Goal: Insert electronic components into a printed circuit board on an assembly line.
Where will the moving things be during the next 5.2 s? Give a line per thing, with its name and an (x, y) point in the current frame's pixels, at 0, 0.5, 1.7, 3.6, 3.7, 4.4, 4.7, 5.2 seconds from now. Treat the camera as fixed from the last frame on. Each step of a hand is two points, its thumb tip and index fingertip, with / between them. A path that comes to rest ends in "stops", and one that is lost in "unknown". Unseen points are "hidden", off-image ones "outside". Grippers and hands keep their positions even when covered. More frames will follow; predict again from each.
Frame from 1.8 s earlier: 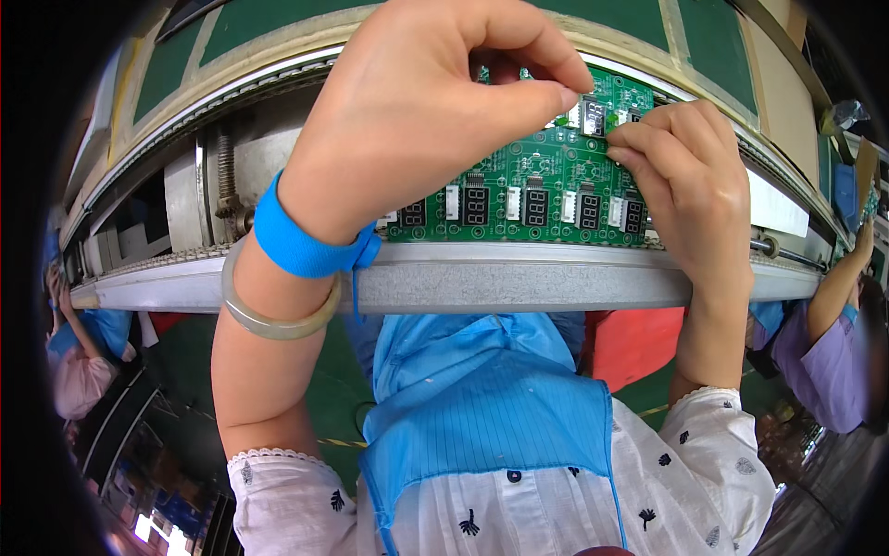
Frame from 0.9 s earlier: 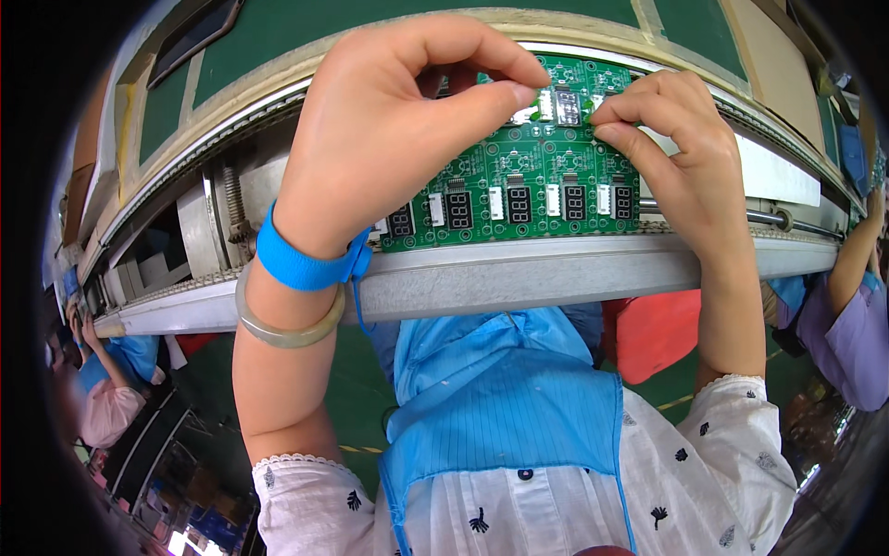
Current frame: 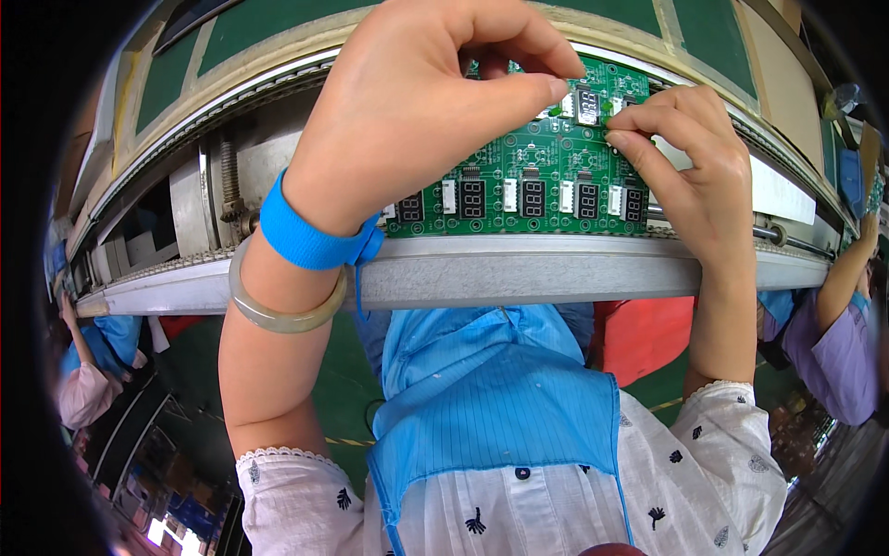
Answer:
small green LED: (606, 131) (610, 126) (638, 135) hidden hidden hidden hidden hidden
small green LED: (571, 83) (573, 94) (567, 114) hidden hidden hidden hidden hidden
left hand: (557, 120)/(589, 98) (543, 100)/(562, 79) (539, 118)/(579, 110) outside outside outside outside outside
right hand: (617, 139)/(624, 127) (631, 134)/(636, 120) (665, 132)/(675, 124) outside outside outside outside outside

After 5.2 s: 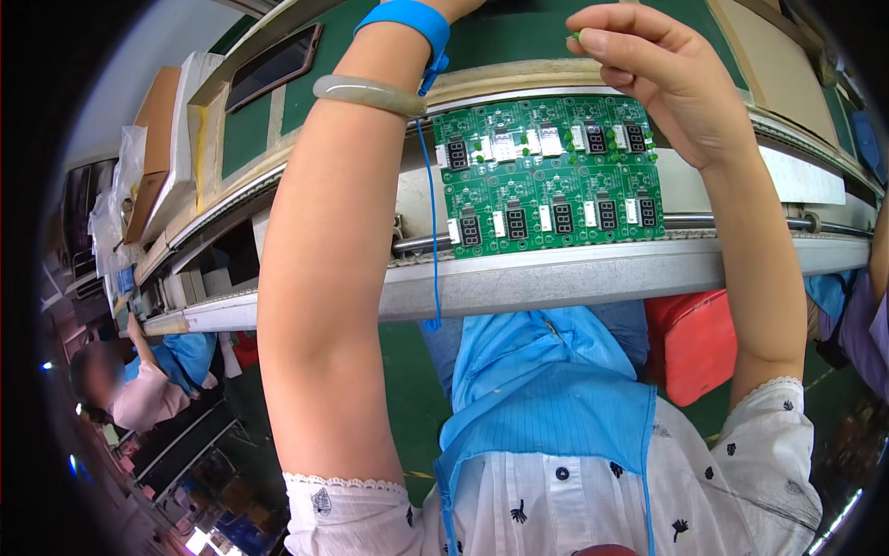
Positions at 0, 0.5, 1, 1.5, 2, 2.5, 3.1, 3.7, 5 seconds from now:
small green LED: (575, 36) (573, 61) (560, 84) (538, 140) (526, 160) (536, 158) (525, 166) stops
small green LED: hidden hidden (463, 83) (462, 115) (462, 118) (463, 117) (457, 120) (486, 161) (486, 165)
left hand: outside outside (455, 89)/(465, 64) (450, 129)/(458, 99) (449, 130)/(450, 102) (450, 129)/(455, 103) (450, 131)/(455, 105) (467, 173)/(481, 145) (469, 174)/(484, 156)
right hand: (584, 37)/(569, 26) (596, 64)/(578, 43) (579, 92)/(561, 70) (553, 148)/(550, 134) (543, 161)/(540, 153) (553, 159)/(547, 149) (544, 165)/(545, 153) (568, 128)/(575, 118) (579, 144)/(581, 128)

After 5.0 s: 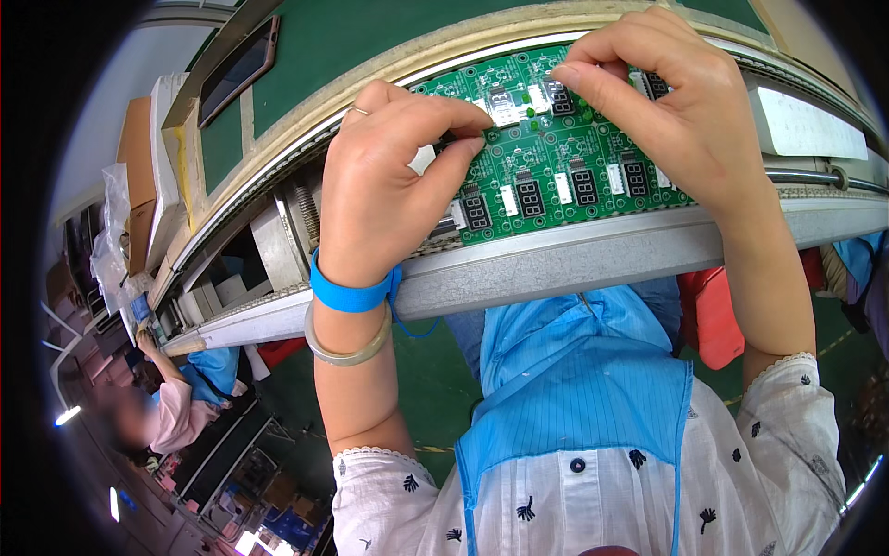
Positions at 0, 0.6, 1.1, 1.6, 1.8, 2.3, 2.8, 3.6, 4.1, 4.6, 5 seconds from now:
small green LED: hidden hidden hidden hidden hidden (546, 70) (549, 97) (569, 156) (560, 175) (562, 177) (569, 175)
small green LED: hidden hidden hidden hidden hidden (454, 112) (470, 125) (481, 132) (483, 130) (469, 141) (466, 135)
left hand: (465, 146)/(480, 123) outside outside outside outside (443, 129)/(465, 89) (455, 145)/(459, 116) (454, 141)/(459, 119) (461, 142)/(462, 125) (453, 148)/(455, 131) (447, 143)/(453, 128)
right hand: (597, 96)/(596, 76) outside outside outside outside (564, 68)/(539, 51) (565, 100)/(547, 79) (577, 159)/(579, 146) (573, 179)/(575, 170) (578, 179)/(577, 177) (585, 182)/(577, 176)

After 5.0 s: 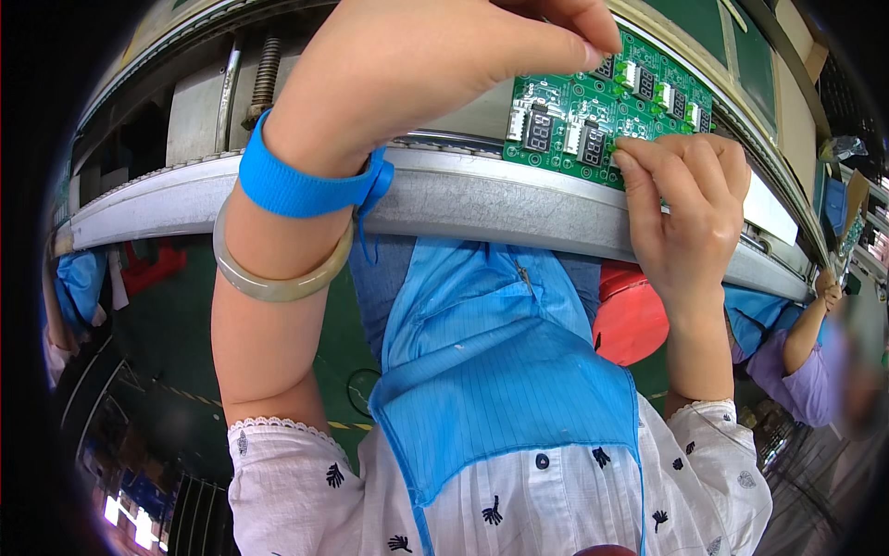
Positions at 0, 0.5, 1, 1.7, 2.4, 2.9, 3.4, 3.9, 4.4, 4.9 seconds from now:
green circuit board panel: (622, 111) (622, 111) (622, 111) (622, 111) (622, 111) (622, 111) (627, 112) (612, 107) (764, 202) hidden
small green LED: (607, 57) (618, 89) (626, 85) (548, 115) (546, 124) (552, 126) hidden hidden hidden hidden
left hand: (587, 51)/(592, 44) (585, 84)/(608, 67) (592, 84)/(612, 64) (513, 109)/(539, 97) (525, 122)/(534, 113) (524, 124)/(537, 112) (322, 59)/(324, 73) (346, 67)/(331, 85) (382, 80)/(364, 90) (337, 28)/(318, 42)
right hand: (623, 159)/(627, 150) (635, 109)/(621, 93) (638, 97)/(619, 96) (694, 109)/(692, 93) (705, 111)/(703, 108) (711, 111)/(709, 106) (586, 129)/(607, 98) (432, 179)/(485, 146) (713, 181)/(716, 189) (767, 194)/(766, 200)

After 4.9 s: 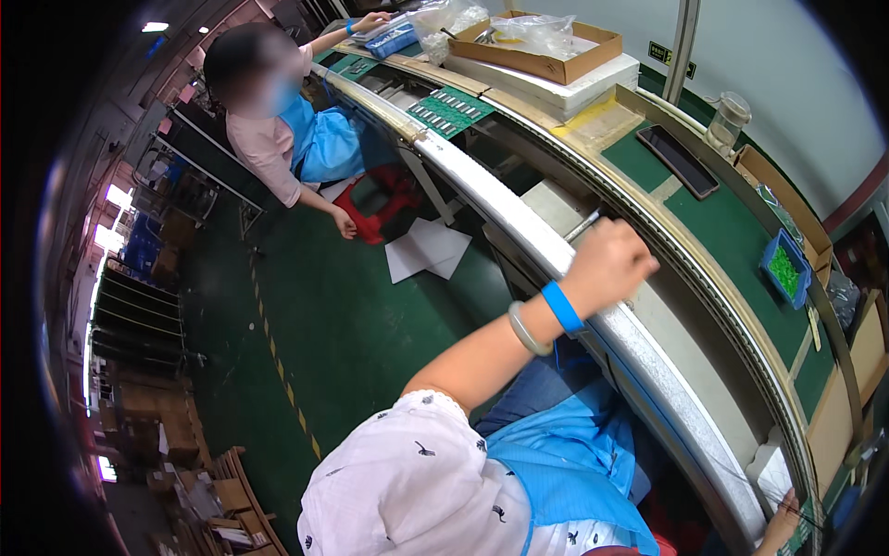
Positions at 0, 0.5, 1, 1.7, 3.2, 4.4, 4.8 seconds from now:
green circuit board panel: (450, 111) (445, 111) (475, 127) (660, 281) (709, 363) stops
left hand: (649, 262)/(638, 260) (498, 144)/(477, 134) (526, 178)/(501, 162) (686, 390)/(692, 336) (783, 247)/(778, 246) (726, 288)/(732, 285) (721, 291)/(729, 286)
right hand: (789, 494)/(786, 504) (775, 475)/(768, 477) (774, 471)/(767, 472) (769, 478)/(765, 475) (786, 268)/(787, 267) (753, 328)/(752, 316) (745, 337)/(745, 326)

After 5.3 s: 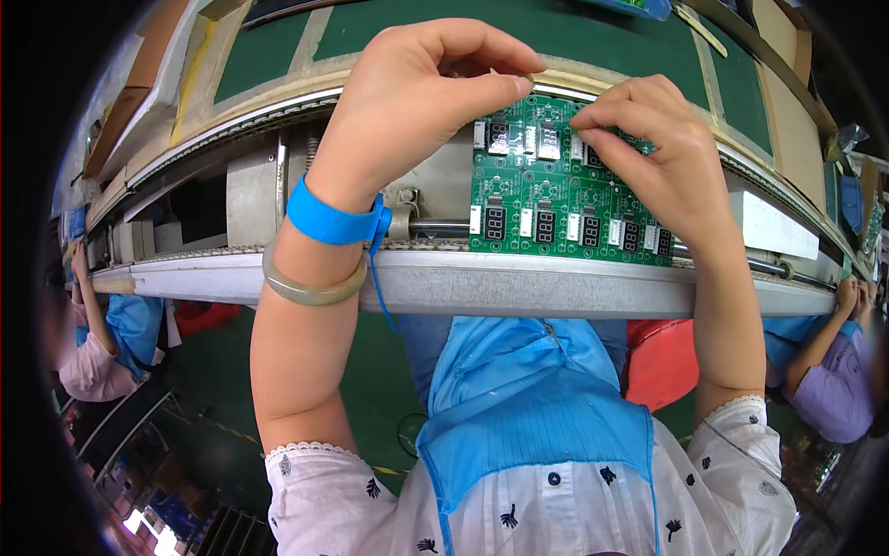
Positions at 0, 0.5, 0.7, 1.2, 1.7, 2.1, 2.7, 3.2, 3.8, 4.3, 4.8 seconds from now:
small green LED: (532, 79) (533, 80) (534, 80) (533, 95) (525, 112) (526, 121) (529, 126) (526, 133) hidden hidden hidden
left hand: (517, 85)/(530, 65) (527, 83)/(535, 69) (527, 83)/(535, 69) (519, 104)/(537, 80) (506, 118)/(530, 94) (502, 125)/(529, 105) (503, 130)/(531, 110) (529, 58)/(537, 42) outside outside (625, 98)/(632, 83)
right hand: (594, 137)/(586, 122) (591, 143)/(580, 132) (594, 144)/(583, 131) (613, 118)/(603, 103) (618, 118)/(610, 101) (621, 116)/(613, 98) (631, 118)/(626, 108) (655, 70)/(645, 60) outside outside (682, 109)/(664, 94)

